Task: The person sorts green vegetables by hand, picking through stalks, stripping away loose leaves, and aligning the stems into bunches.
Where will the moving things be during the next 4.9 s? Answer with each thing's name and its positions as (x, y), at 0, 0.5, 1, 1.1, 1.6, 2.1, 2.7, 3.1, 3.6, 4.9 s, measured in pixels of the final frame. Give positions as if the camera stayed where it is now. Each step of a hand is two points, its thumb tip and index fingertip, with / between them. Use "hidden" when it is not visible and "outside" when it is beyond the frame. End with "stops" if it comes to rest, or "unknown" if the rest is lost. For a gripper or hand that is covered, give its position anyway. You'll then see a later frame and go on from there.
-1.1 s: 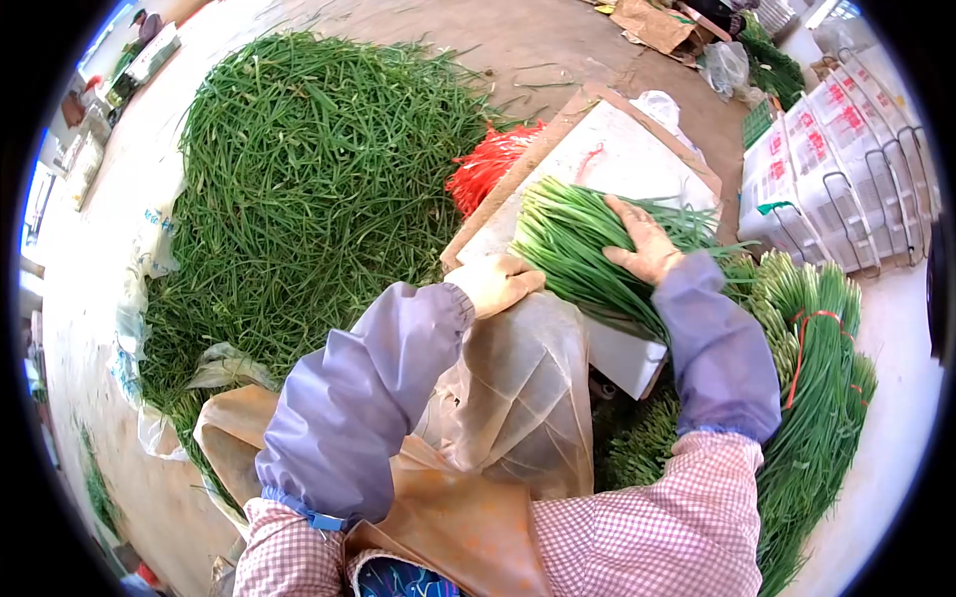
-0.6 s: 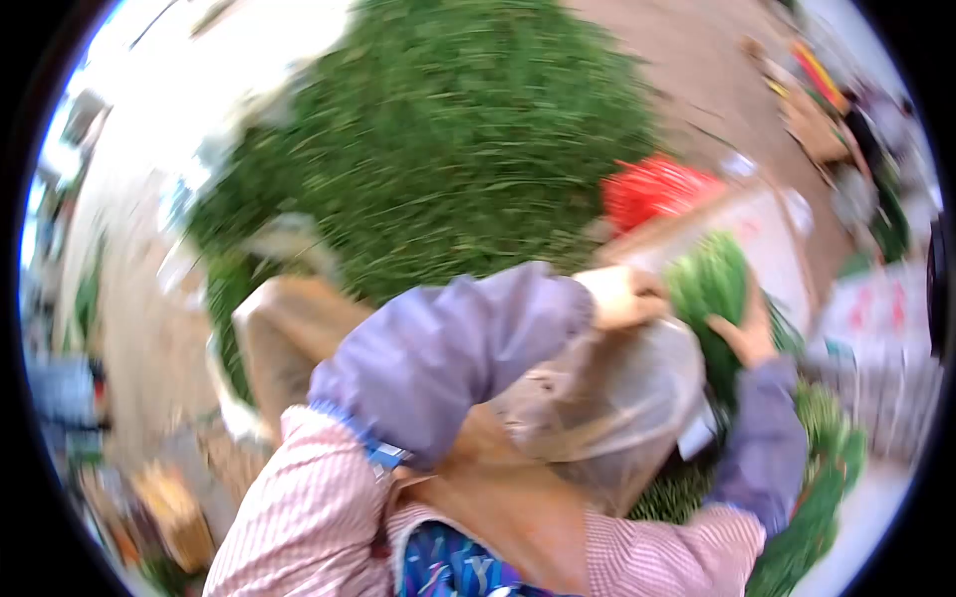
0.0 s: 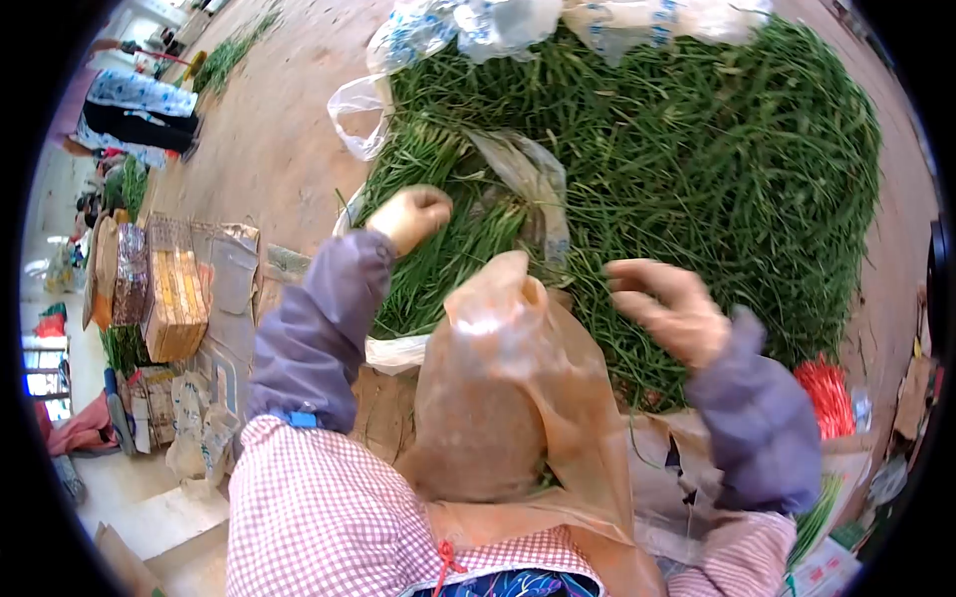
bunch of green chive stalks: hidden (506, 222) (470, 223) (450, 221) (513, 278) (779, 252) (769, 379) (738, 454) (732, 479) (497, 392)
left hand: (449, 212)/(451, 206) (512, 239)/(485, 195) (476, 243)/(463, 217) (460, 238)/(459, 215) (505, 313)/(495, 264) (462, 259)/(470, 250) (728, 465)/(791, 293) (699, 517)/(719, 477) (665, 547)/(687, 507) (405, 462)/(437, 404)
right hand: (617, 305)/(609, 274) (472, 310)/(469, 307) (529, 260)/(527, 258) (531, 250)/(532, 243) (526, 239)/(548, 223) (840, 225)/(847, 214) (908, 329)/(899, 327) (865, 386)/(853, 375) (857, 411)/(854, 375) (757, 339)/(750, 338)

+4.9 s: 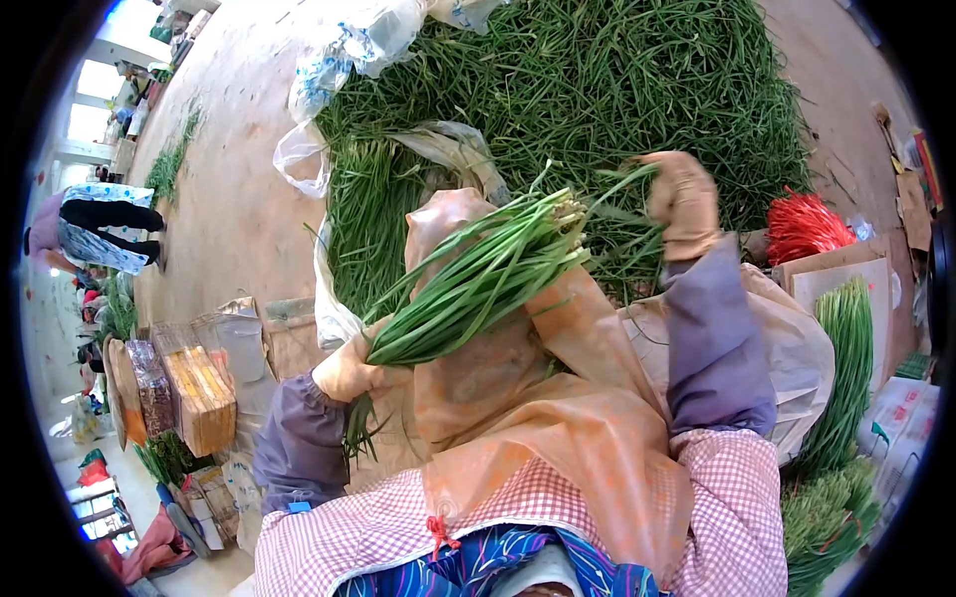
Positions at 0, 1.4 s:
bunch of green chive stalks: (463, 291) (515, 344)
left hand: (408, 380)/(421, 323) (426, 388)/(463, 337)
right hand: (660, 154)/(653, 157) (658, 208)/(657, 175)

